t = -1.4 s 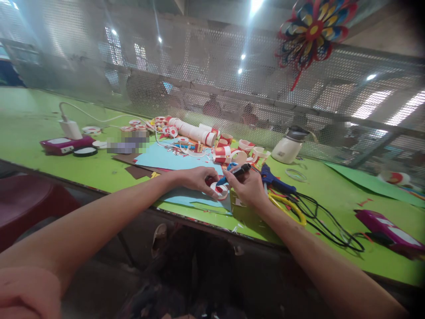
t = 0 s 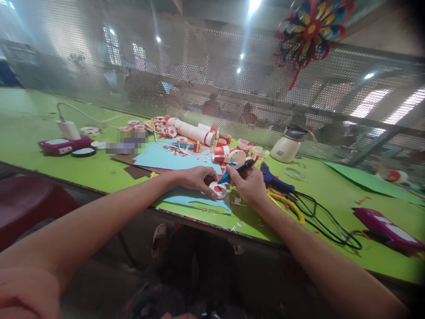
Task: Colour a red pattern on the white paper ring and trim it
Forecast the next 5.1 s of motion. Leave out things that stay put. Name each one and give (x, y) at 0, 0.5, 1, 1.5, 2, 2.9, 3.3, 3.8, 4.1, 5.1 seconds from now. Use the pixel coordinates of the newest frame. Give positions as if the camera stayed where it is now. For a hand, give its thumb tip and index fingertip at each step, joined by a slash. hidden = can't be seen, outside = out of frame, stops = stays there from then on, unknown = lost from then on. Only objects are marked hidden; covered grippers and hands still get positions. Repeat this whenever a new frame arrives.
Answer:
black marker with blue-wrapped tip: (236, 171) (234, 173) (232, 172) (238, 169) (236, 170) (234, 172) (234, 171) (245, 166) (248, 165) (241, 166)
right hand: (227, 167)/(231, 177) (225, 170)/(229, 178) (223, 170)/(229, 180) (230, 165)/(235, 178) (229, 167)/(232, 176) (225, 171)/(229, 178) (224, 171)/(234, 181) (239, 158)/(241, 172) (244, 155)/(244, 162) (237, 162)/(239, 169)

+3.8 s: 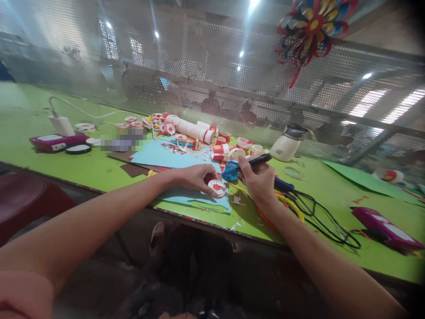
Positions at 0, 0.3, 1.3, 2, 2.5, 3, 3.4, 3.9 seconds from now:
black marker with blue-wrapped tip: (246, 165) (249, 164) (241, 165) (238, 166) (251, 160) (236, 169) stops
right hand: (240, 156)/(241, 171) (245, 154)/(244, 161) (237, 160)/(238, 168) (231, 165)/(237, 174) (246, 154)/(246, 162) (228, 168)/(228, 172) stops

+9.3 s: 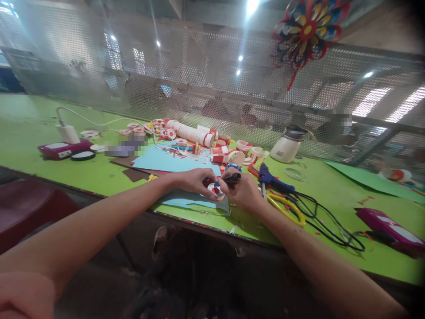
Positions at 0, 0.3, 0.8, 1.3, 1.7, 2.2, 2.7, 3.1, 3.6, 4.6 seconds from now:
black marker with blue-wrapped tip: (229, 178) (230, 177) (234, 174) (232, 175) (229, 179) (239, 173) (233, 175) stops
right hand: (219, 181)/(223, 183) (222, 178)/(225, 181) (226, 174)/(229, 178) (224, 174)/(227, 179) (219, 183)/(222, 185) (229, 170)/(232, 175) (224, 173)/(228, 179) (224, 174)/(228, 179) (223, 174)/(226, 179) (224, 172)/(229, 181)

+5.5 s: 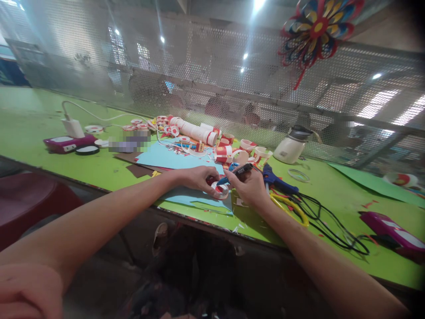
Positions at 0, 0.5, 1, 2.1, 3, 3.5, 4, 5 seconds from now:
right hand: (225, 172)/(230, 179) (222, 175)/(233, 183) (230, 168)/(236, 182) (225, 173)/(232, 182) (229, 169)/(235, 180) (227, 170)/(232, 181) (226, 171)/(235, 184) (232, 166)/(238, 181)

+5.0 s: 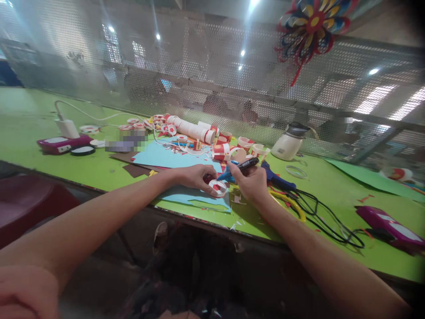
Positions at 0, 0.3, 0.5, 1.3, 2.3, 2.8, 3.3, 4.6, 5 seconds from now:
black marker with blue-wrapped tip: (238, 168) (235, 171) (235, 171) (234, 171) (242, 166) (246, 163) (244, 164) (241, 166) (240, 166)
left hand: (216, 197)/(213, 185) (217, 197)/(214, 185) (217, 197)/(214, 185) (218, 197)/(216, 186) (217, 197)/(216, 184) (216, 196)/(222, 183) (216, 196)/(218, 184) stops
right hand: (229, 164)/(235, 179) (225, 168)/(231, 178) (225, 168)/(230, 178) (224, 168)/(232, 180) (235, 158)/(239, 171) (239, 154)/(238, 164) (236, 162)/(236, 167) stops

